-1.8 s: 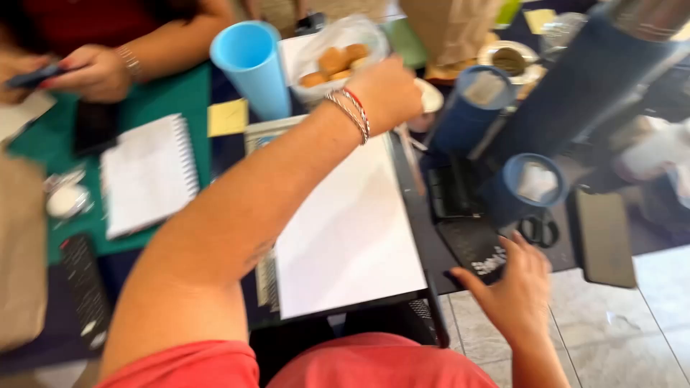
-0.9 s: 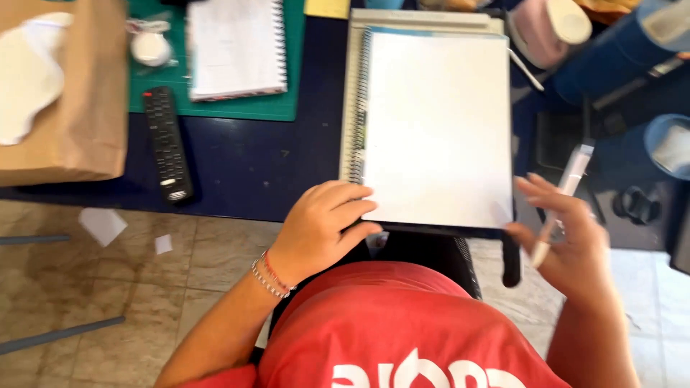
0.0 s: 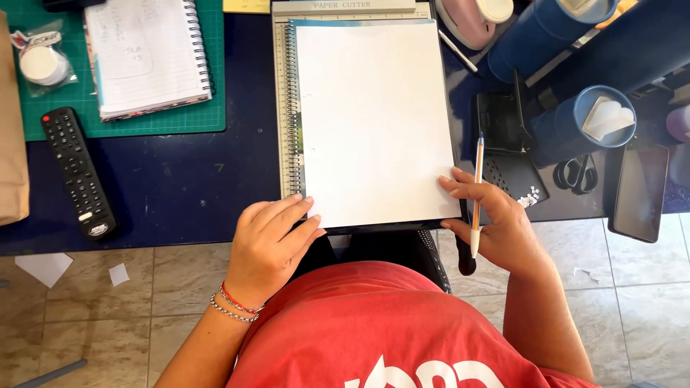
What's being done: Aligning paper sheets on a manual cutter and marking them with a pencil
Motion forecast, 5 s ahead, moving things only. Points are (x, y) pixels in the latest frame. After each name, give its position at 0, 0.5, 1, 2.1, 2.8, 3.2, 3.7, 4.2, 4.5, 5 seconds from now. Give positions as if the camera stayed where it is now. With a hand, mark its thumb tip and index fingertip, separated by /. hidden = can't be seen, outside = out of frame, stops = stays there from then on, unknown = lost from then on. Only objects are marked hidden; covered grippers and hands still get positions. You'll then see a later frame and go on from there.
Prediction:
orange and white ballpoint pen: (478, 194) (476, 196) (475, 196) (480, 185) (467, 99) (463, 97) stops
left hand: (321, 226)/(319, 220) (322, 221)/(319, 213) (324, 222)/(313, 206) (319, 223)/(305, 208) (315, 129)/(302, 79) (317, 119)/(302, 76) (319, 120)/(306, 81) (319, 139)/(302, 73) (320, 143)/(300, 73) (318, 119)/(296, 76)
right hand: (442, 225)/(454, 198) (442, 221)/(451, 197) (441, 227)/(452, 201) (440, 229)/(456, 183) (435, 116)/(455, 93) (431, 118)/(450, 91) stops

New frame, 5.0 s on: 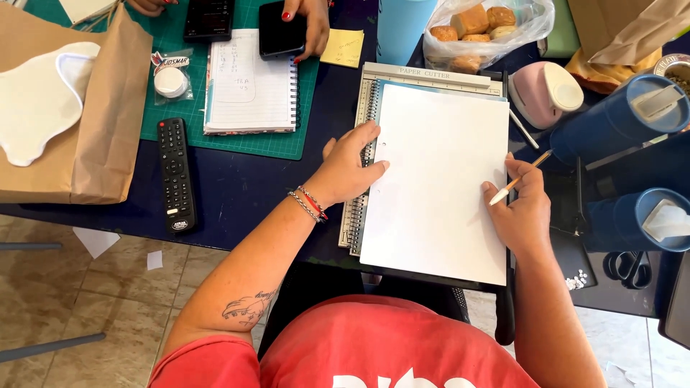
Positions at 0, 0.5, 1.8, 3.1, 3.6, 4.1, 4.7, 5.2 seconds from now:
orange and white ballpoint pen: (522, 177) (522, 175) (522, 178) (521, 280) (521, 281) (527, 278) (533, 260) (522, 261)
left hand: (386, 168)/(373, 126) (382, 180)/(381, 133) (370, 266)/(365, 256) (368, 267)/(370, 262) (361, 258)/(368, 257) (364, 259)/(372, 252) (364, 252)/(374, 251) (368, 249)/(376, 254)
right hand: (488, 189)/(510, 167) (488, 186)/(513, 163) (488, 190)/(511, 165) (480, 284)/(505, 266) (482, 289)/(505, 265) (481, 303)/(506, 263) (476, 293)/(520, 231) (469, 288)/(507, 249)

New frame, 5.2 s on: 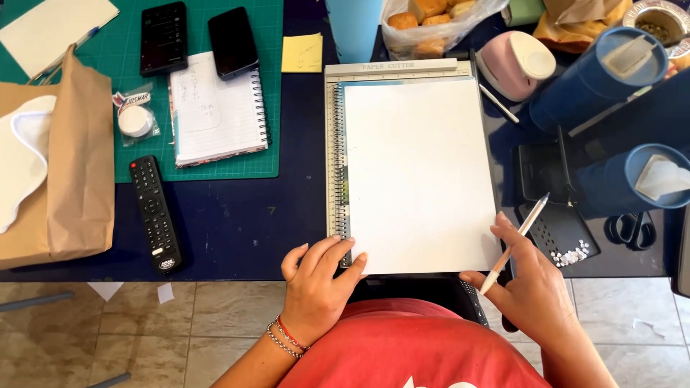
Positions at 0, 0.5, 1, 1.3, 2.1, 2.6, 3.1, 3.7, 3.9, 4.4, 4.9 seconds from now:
orange and white ballpoint pen: (515, 242) (517, 199) (510, 184) (507, 181) (505, 179) (506, 179) (504, 181) (501, 181) (502, 181) (503, 176) (496, 174)
left hand: (354, 258)/(363, 261) (374, 274)/(364, 262) (372, 271)/(362, 261) (371, 271)/(364, 254) (373, 273)/(365, 245) (371, 272)/(365, 245) (371, 271)/(364, 246) (373, 275)/(358, 238) (374, 274)/(359, 238) (374, 272)/(358, 235) (371, 267)/(357, 232)
right hand: (466, 279)/(498, 232) (472, 231)/(503, 183) (470, 207)/(497, 172) (469, 203)/(493, 169) (467, 201)/(490, 166) (466, 204)/(492, 166) (467, 200)/(490, 167) (463, 202)/(488, 172) (464, 202)/(489, 171) (462, 200)/(490, 166) (457, 199)/(482, 166)

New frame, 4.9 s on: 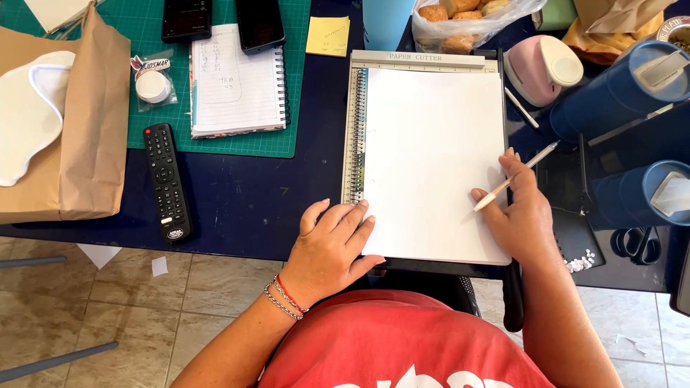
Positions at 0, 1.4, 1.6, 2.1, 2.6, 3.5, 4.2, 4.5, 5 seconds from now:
left hand: (384, 256)/(372, 220) (380, 256)/(369, 218) (380, 255)/(369, 217) (377, 254)/(366, 204) (381, 256)/(371, 222) stops

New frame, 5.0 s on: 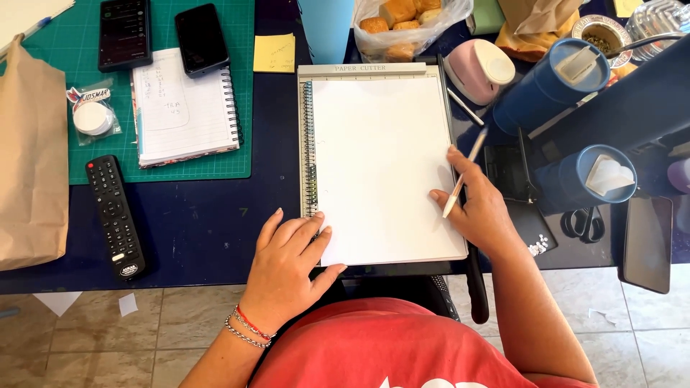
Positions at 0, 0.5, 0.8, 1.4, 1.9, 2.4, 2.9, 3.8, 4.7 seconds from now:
orange and white ballpoint pen: (466, 170) (485, 183) (512, 187) (376, 121) (373, 110) (370, 113) (370, 113) (379, 158) (377, 161)
white sheet with colorful print on one side: (384, 169) (388, 167) (383, 167) (365, 170) (359, 165) (353, 168) stops
right hand: (436, 195)/(452, 155) (461, 192)/(466, 166) (484, 181)/(481, 167) (333, 137)/(331, 126) (329, 137)/(333, 135) (327, 139)/(331, 137) (327, 139)/(331, 138) (335, 189)/(339, 186) (332, 190)/(337, 186)

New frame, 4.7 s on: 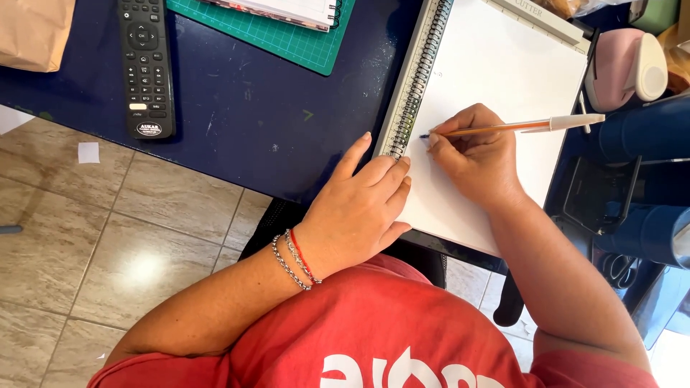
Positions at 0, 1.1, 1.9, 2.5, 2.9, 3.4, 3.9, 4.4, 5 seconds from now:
orange and white ballpoint pen: (512, 127) (495, 283) (504, 304) (592, 285) (618, 291) (661, 289) (527, 311) (539, 266) (516, 245)
white sheet with colorful print on one side: (493, 129) (501, 134) (505, 142) (558, 118) (624, 165) outside (518, 166) (503, 154) (512, 156)
white paper sheet: hidden hidden hidden (477, 155) (498, 154) (490, 135) (293, 75) stops
white paper sheet: hidden hidden hidden hidden hidden (469, 272) (469, 272) (438, 214) hidden
left hand: (408, 228)/(409, 177) (408, 230)/(409, 185) (406, 236)/(407, 202) (412, 220)/(422, 221) (439, 222)/(431, 240) (415, 225)/(416, 219) (181, 169)/(207, 169) (386, 240)/(378, 224) (440, 214)/(413, 176)
right hand: (433, 135)/(444, 134) (462, 269)/(479, 234) (501, 260)/(495, 251) (632, 255)/(625, 258) (681, 263)/outside outside (540, 288)/(534, 288) (528, 247)/(555, 224) (506, 242)/(539, 209)

